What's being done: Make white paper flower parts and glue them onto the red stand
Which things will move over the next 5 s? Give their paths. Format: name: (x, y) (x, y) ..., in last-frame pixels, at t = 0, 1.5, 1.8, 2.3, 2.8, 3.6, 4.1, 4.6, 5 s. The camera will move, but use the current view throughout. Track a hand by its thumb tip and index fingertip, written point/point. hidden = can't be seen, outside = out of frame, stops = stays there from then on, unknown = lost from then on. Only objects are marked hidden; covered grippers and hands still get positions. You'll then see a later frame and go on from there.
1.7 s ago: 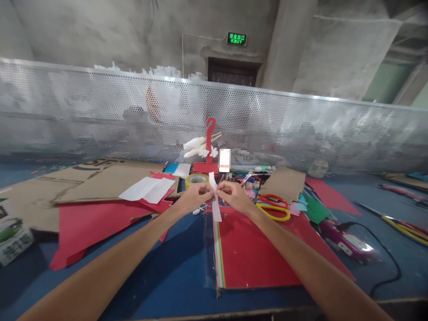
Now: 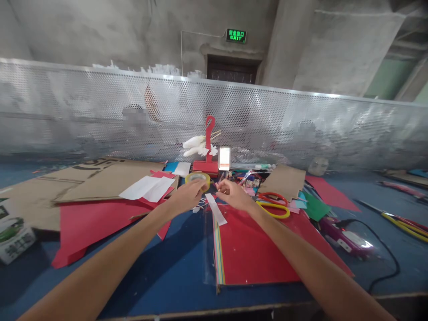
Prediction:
white paper strip: (216, 210) (213, 190) (215, 191) (217, 191) (217, 193) (214, 195) stops
white paper strip: (216, 210) (213, 190) (215, 191) (217, 191) (217, 193) (214, 195) stops
left hand: (203, 192)/(207, 192) (216, 189)/(211, 190) stops
right hand: (216, 195)/(218, 191) (216, 187)/(219, 180) (216, 188)/(219, 180) (216, 188)/(220, 181) (216, 189)/(219, 184) (213, 191)/(212, 194) (213, 191)/(213, 193) stops

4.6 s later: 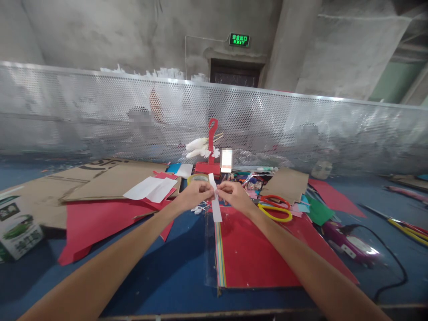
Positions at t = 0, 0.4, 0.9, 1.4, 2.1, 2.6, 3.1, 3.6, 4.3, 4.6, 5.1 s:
white paper strip: (215, 197) (216, 196) (215, 196) (216, 197) (214, 195) (214, 196) (215, 194) (212, 193) (212, 194) (211, 185) (189, 176)
white paper strip: (215, 197) (215, 196) (215, 196) (215, 197) (215, 195) (214, 196) (216, 194) (214, 192) (214, 193) (217, 187) (242, 178)
left hand: (216, 193)/(214, 197) (216, 191)/(214, 195) (216, 191)/(214, 195) (215, 193)/(214, 196) (215, 191)/(213, 194) (216, 190)/(213, 194) (218, 195)/(214, 194) (214, 190)/(210, 193) (218, 194)/(213, 195) (207, 188)/(206, 189) (193, 172)/(192, 176)
right hand: (216, 192)/(217, 194) (216, 191)/(216, 193) (216, 191)/(216, 193) (215, 191)/(217, 193) (217, 189)/(217, 192) (216, 190)/(218, 192) (215, 192)/(216, 193) (217, 191)/(218, 193) (214, 193)/(220, 195) (220, 190)/(224, 191) (240, 173)/(241, 175)

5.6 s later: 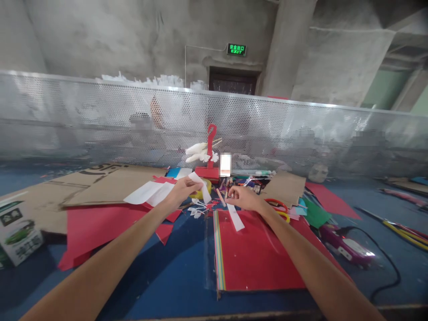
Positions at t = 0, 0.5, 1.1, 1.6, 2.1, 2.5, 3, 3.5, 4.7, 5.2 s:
white paper strip: (201, 184) (214, 191) (212, 202) (217, 202) (218, 199) (220, 199) (219, 197) (218, 195) (213, 200) (215, 201)
left hand: (205, 184)/(202, 184) (213, 190)/(212, 195) (216, 205)/(216, 205) (214, 201)/(211, 204) (214, 202)/(210, 204) (216, 205)/(214, 205) (217, 203)/(215, 199) (218, 201)/(218, 201) (214, 193)/(214, 193) (208, 197)/(212, 199)
right hand: (226, 202)/(230, 198) (216, 194)/(218, 195) (216, 203)/(216, 203) (214, 210)/(212, 202) (216, 202)/(213, 202) (217, 196)/(217, 197) (219, 192)/(220, 194) (218, 197)/(218, 191) (212, 202)/(215, 197) (215, 198)/(215, 201)

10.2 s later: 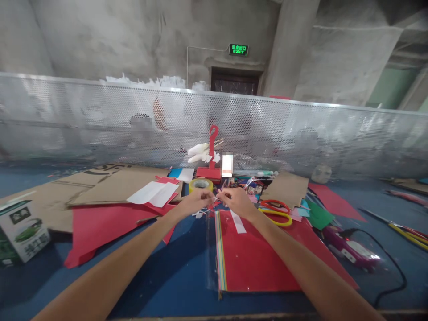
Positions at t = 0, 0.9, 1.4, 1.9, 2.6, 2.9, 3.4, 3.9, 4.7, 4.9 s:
white paper strip: (215, 197) (215, 196) (215, 195) (217, 195) (216, 197) (201, 202) (204, 205) hidden hidden hidden
white paper strip: (237, 221) (237, 221) (237, 221) (237, 221) (237, 221) (237, 221) (237, 221) (239, 222) (219, 205) (218, 203)
left hand: (218, 199)/(213, 204) (217, 197)/(212, 203) (215, 196)/(211, 202) (217, 195)/(212, 201) (216, 197)/(212, 201) (199, 200)/(197, 203) (205, 211)/(207, 202) (201, 205)/(207, 200) (221, 198)/(218, 190) (219, 195)/(216, 189)
right hand: (217, 195)/(223, 203) (216, 195)/(219, 200) (216, 195)/(215, 195) (219, 190)/(225, 205) (219, 191)/(226, 204) (225, 188)/(227, 199) (232, 198)/(233, 200) (233, 210)/(228, 201) (219, 194)/(222, 191) (220, 193)/(220, 192)

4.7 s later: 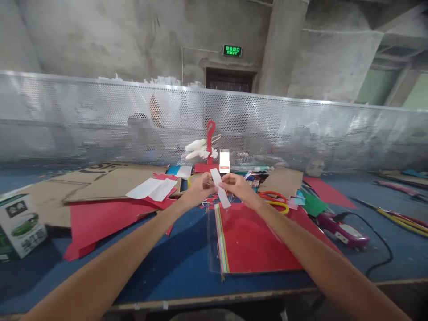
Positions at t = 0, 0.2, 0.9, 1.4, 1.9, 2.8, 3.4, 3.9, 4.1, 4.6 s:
left hand: (220, 189)/(217, 182) (218, 186)/(215, 181) (218, 186)/(216, 189) stops
right hand: (218, 185)/(221, 183) (219, 184)/(219, 184) (219, 187)/(220, 183) (219, 188)/(221, 185) (218, 186)/(218, 190) stops

